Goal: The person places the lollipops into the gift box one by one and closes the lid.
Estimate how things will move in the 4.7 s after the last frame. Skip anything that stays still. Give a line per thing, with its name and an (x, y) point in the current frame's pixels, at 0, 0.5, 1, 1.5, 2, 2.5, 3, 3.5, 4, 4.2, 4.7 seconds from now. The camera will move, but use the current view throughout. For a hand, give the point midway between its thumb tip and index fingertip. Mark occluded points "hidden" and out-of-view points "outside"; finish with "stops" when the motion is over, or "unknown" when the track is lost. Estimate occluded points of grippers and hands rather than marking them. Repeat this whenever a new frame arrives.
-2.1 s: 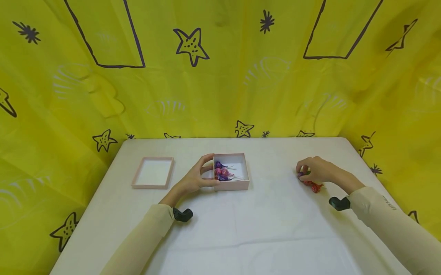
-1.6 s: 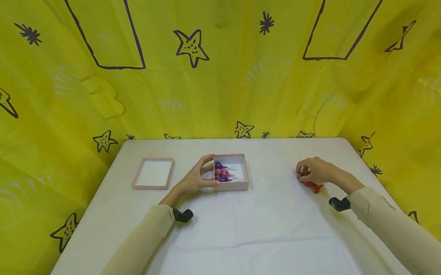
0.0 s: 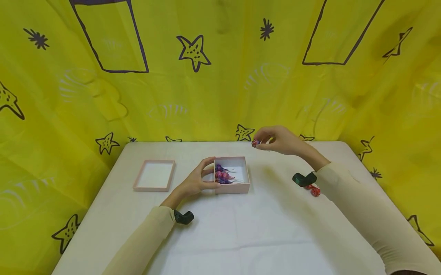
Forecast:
purple lollipop: (255, 143) (239, 138) (231, 148) (225, 162) (223, 166) stops
right hand: (258, 145) (242, 139) (234, 149) (228, 163) (225, 168) (223, 170) (223, 169) (224, 169) (226, 170) (230, 167) (249, 164)

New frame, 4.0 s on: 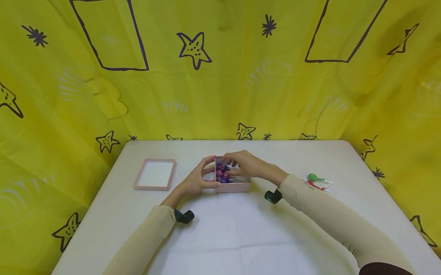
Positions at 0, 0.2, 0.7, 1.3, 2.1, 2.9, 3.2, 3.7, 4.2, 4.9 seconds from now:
green lollipop: (311, 177) (311, 177) (311, 177) (311, 177) (311, 177) (311, 177) (312, 176) (312, 176) (312, 176) (312, 167)
right hand: (227, 169) (231, 167) (250, 164) (285, 167) (304, 171) (313, 176) (314, 178) (314, 179) (314, 179) (314, 171)

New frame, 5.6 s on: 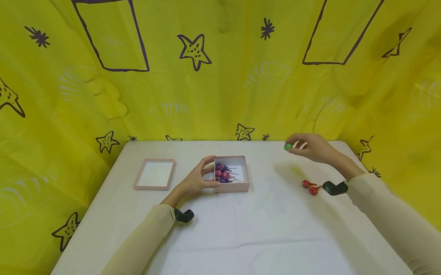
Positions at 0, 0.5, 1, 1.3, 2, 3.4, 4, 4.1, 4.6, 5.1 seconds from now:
green lollipop: (288, 147) (274, 138) (267, 139) (264, 140) (248, 142) (224, 165) (224, 171) stops
right hand: (291, 149) (277, 141) (271, 141) (267, 142) (251, 144) (226, 167) (225, 172) stops

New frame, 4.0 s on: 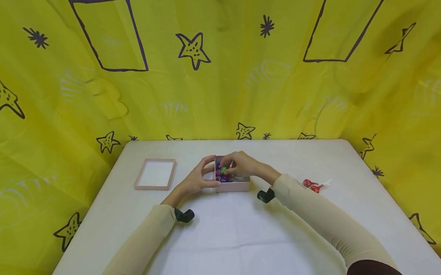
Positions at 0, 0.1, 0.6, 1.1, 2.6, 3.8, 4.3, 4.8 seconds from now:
right hand: (226, 172) (225, 172) (225, 175) (225, 175) (249, 161) (295, 169) (305, 177) (308, 184)

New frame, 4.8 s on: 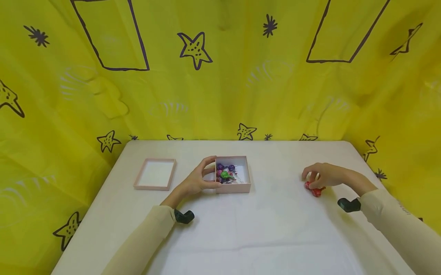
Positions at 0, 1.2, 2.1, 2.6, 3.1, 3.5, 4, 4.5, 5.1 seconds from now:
red lollipop: (308, 185) (308, 185) (292, 159) (280, 144) (265, 135) (254, 137) (237, 144) (228, 156) (224, 164)
right hand: (310, 186) (311, 187) (296, 163) (283, 146) (269, 139) (257, 140) (241, 147) (232, 159) (228, 166)

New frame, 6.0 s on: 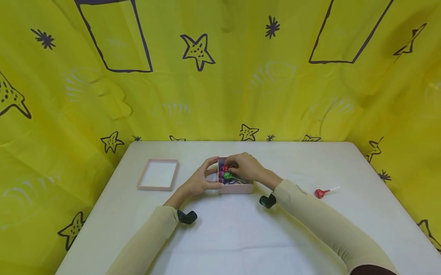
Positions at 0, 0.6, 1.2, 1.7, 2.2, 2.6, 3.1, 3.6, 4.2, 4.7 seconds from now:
right hand: (229, 169) (230, 168) (235, 166) (250, 161) (272, 164) (294, 167) (308, 174) (315, 184) (321, 195) (321, 196)

